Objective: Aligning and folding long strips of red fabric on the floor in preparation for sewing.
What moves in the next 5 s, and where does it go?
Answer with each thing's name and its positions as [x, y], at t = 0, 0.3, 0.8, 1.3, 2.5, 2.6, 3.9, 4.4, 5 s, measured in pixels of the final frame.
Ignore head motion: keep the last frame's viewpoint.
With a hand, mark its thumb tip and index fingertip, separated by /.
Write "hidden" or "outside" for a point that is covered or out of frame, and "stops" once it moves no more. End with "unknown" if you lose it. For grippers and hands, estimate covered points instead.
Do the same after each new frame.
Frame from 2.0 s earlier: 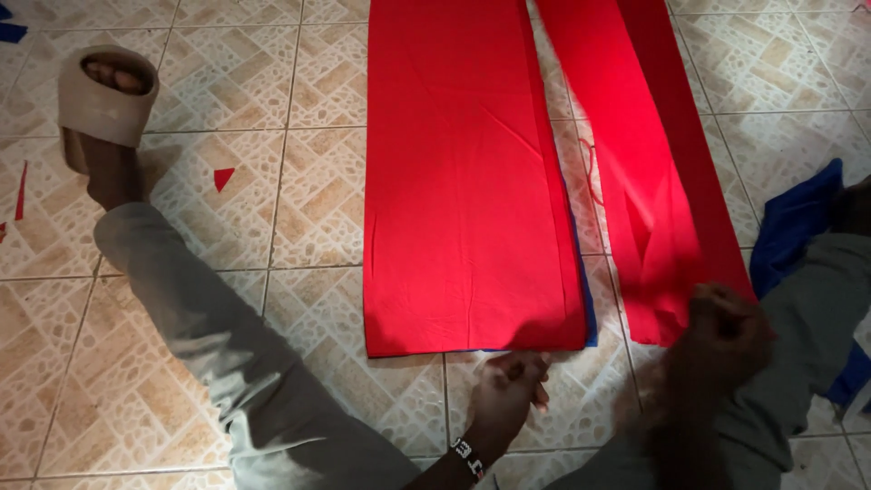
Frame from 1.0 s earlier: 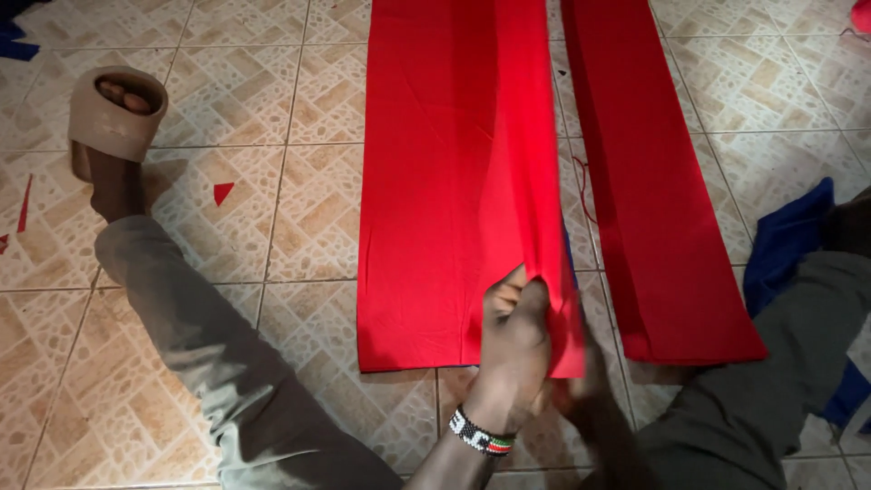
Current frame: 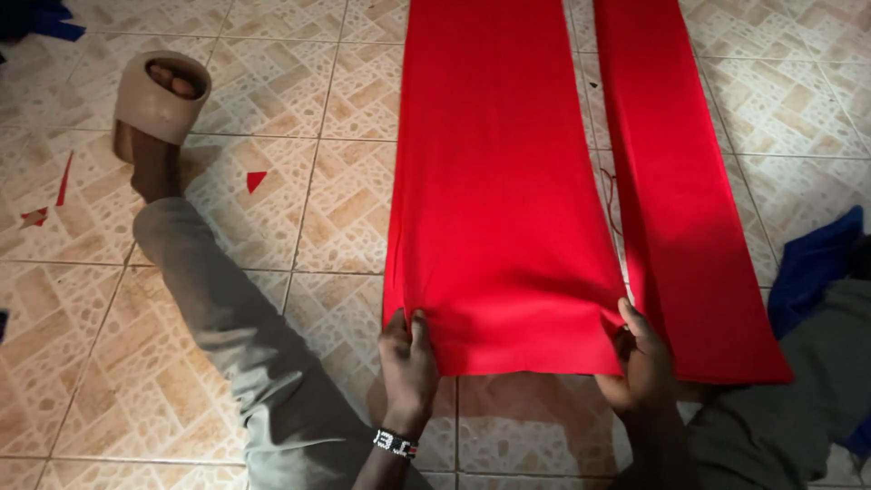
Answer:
long red fabric panel: [498, 191] [484, 191] stops
left hand: [418, 317]/[429, 334] [394, 317]/[398, 326] [385, 316]/[389, 325] [378, 316]/[382, 323] [375, 317]/[381, 327] [375, 318]/[382, 332] [381, 336]/[381, 338] [385, 346]/[382, 336] [509, 346]/[487, 304]
right hand: [627, 308]/[619, 315] [608, 317]/[606, 324] [599, 315]/[599, 322] [588, 318]/[592, 324] [583, 318]/[587, 325] [581, 321]/[585, 325] [578, 341]/[583, 345] [578, 351]/[582, 350] [577, 355]/[585, 353]

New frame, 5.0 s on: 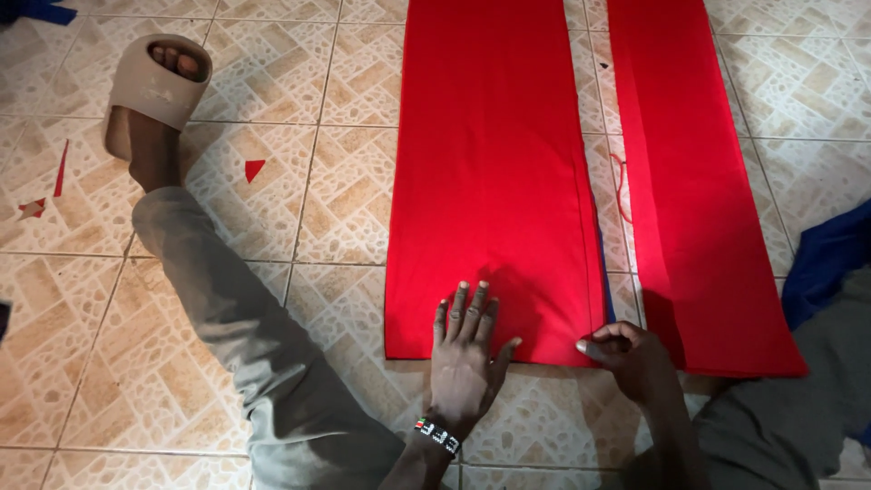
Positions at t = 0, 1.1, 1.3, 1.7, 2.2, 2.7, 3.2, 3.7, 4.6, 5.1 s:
long red fabric panel: [490, 186] [492, 188] [493, 189] [504, 173] [504, 173] [504, 173] [504, 173] [504, 173] hidden hidden
long red fabric panel: [687, 188] [687, 188] [687, 188] [687, 188] [694, 133] [714, 129] [572, 142] [503, 157] [492, 182] [492, 188]
left hand: [517, 341]/[494, 298] [519, 342]/[497, 301] [519, 342]/[497, 303] [525, 340]/[502, 303] [525, 343]/[505, 304] [526, 344]/[504, 306] [520, 329]/[502, 298] [498, 295]/[501, 304] [396, 323]/[397, 326] [399, 327]/[401, 334]
right hand: [586, 349]/[594, 346] [587, 348]/[596, 345] [585, 347]/[596, 345] [687, 287]/[739, 275] [697, 244]/[709, 224] [822, 208]/[827, 218] [586, 297]/[594, 305] [506, 344]/[542, 348] [595, 333]/[595, 332] [592, 338]/[591, 337]

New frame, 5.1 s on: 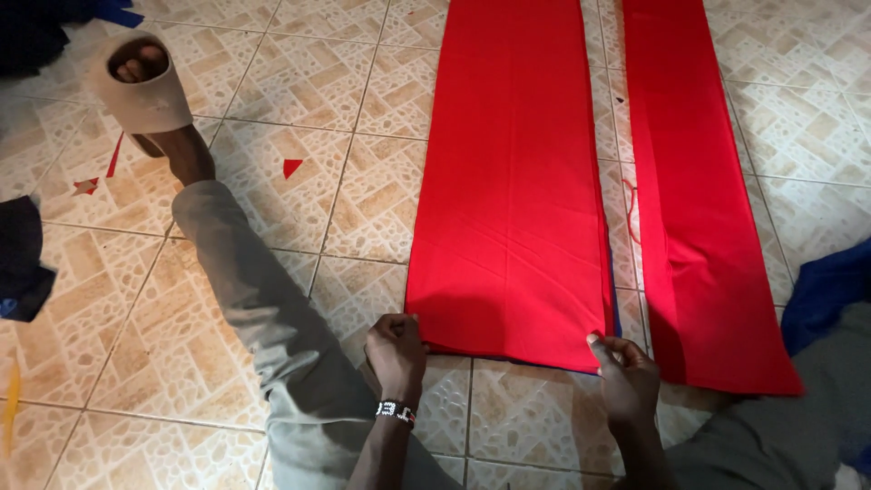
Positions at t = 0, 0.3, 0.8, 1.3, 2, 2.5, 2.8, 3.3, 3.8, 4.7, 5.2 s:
long red fabric panel: [512, 191] [510, 190] [512, 190] [513, 188] [515, 186] [543, 180] [554, 169] [560, 165] stops
long red fabric panel: [693, 201] [693, 201] [693, 201] [693, 201] [693, 201] [693, 201] [693, 201] [711, 197] [712, 182] [578, 158] [578, 182]
left hand: [413, 318]/[414, 325] [414, 320]/[414, 328] [410, 324]/[413, 329] [403, 332]/[406, 327] [408, 339]/[406, 327] [416, 320]/[405, 316] [417, 318]/[410, 315] [421, 318]/[412, 316] [425, 318]/[416, 313] [562, 294]/[574, 299] [565, 291]/[575, 288]
right hand: [597, 342]/[596, 342] [596, 343]/[597, 342] [596, 344]/[595, 344] [605, 351]/[609, 342] [608, 358]/[600, 357] [677, 343]/[707, 332] [691, 355]/[708, 347] [711, 351]/[731, 336] [717, 362]/[739, 342] [576, 349]/[574, 342] [587, 267]/[555, 240]

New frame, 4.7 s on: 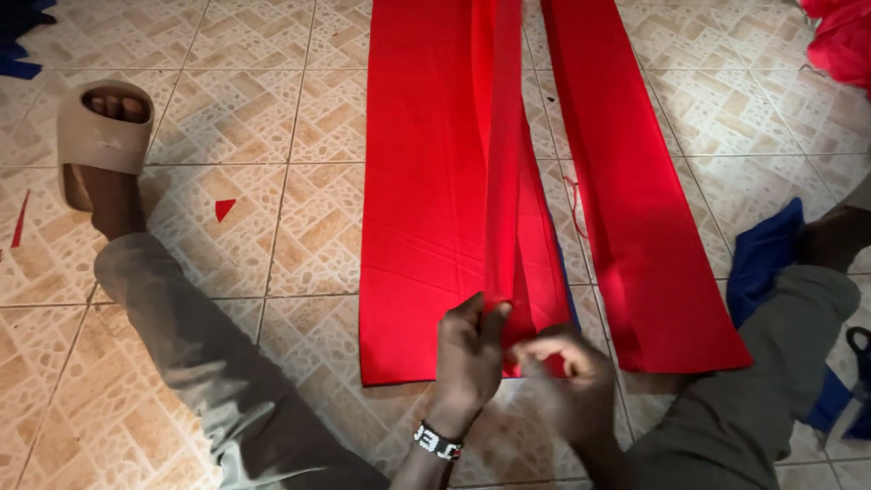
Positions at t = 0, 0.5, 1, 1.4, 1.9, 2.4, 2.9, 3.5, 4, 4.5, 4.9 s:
long red fabric panel: [504, 170] [508, 194] [483, 189] [451, 192] [446, 204] stops
left hand: [504, 309]/[515, 312] [504, 307]/[514, 302] [472, 312]/[470, 332] [393, 322]/[395, 344] [376, 332]/[384, 341] [366, 341]/[369, 357] [368, 341]/[369, 363] [368, 341]/[373, 356] [370, 344]/[373, 351] stops
right hand: [524, 361]/[522, 354] [525, 277]/[491, 254] [553, 267]/[509, 279] [571, 288]/[550, 283] [531, 334]/[552, 320] [543, 347]/[550, 352] [547, 348]/[558, 344] [563, 349]/[564, 341] [570, 360]/[568, 355] stops

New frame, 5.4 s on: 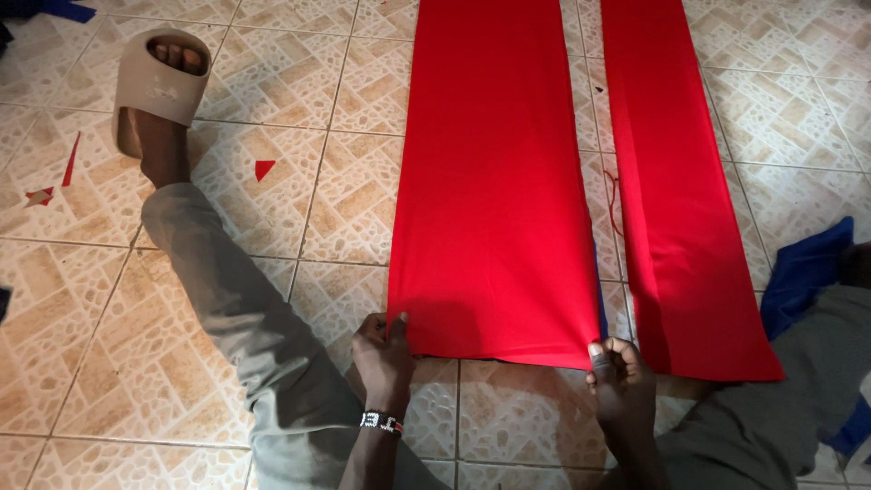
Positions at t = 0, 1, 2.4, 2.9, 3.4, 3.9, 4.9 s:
long red fabric panel: [493, 185] [492, 187] [501, 186] [514, 187] stops
left hand: [401, 318]/[403, 324] [405, 316]/[403, 327] [398, 332]/[406, 331] [410, 328]/[402, 326] [438, 326]/[433, 314] [463, 327]/[457, 308] [470, 326]/[462, 304]
right hand: [596, 352]/[593, 350] [583, 350]/[590, 348] [603, 356]/[607, 351] [673, 342]/[703, 331] [704, 335]/[716, 340] [694, 335]/[709, 335] [691, 337]/[702, 337]

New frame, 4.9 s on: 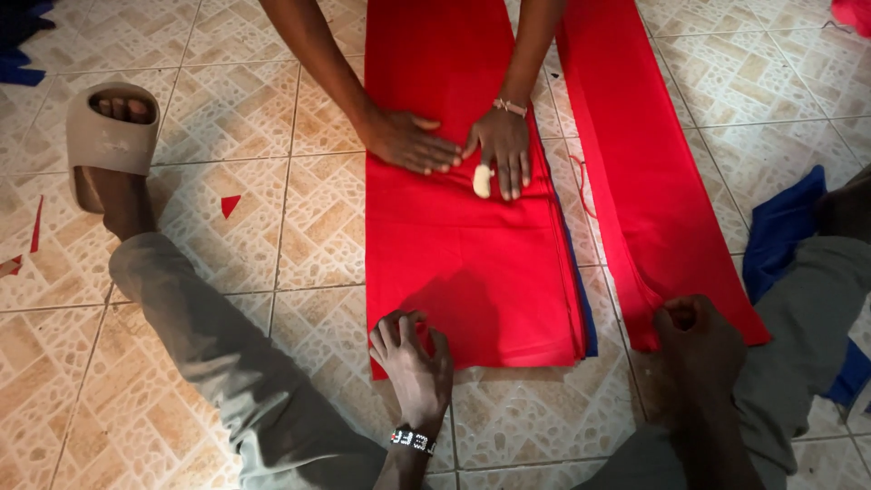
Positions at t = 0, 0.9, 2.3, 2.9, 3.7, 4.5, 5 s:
left hand: [438, 337]/[426, 316] [444, 333]/[429, 314] [448, 338]/[443, 325] [495, 353]/[494, 334] [563, 332]/[547, 314] [574, 335]/[558, 339] [575, 337]/[565, 339]

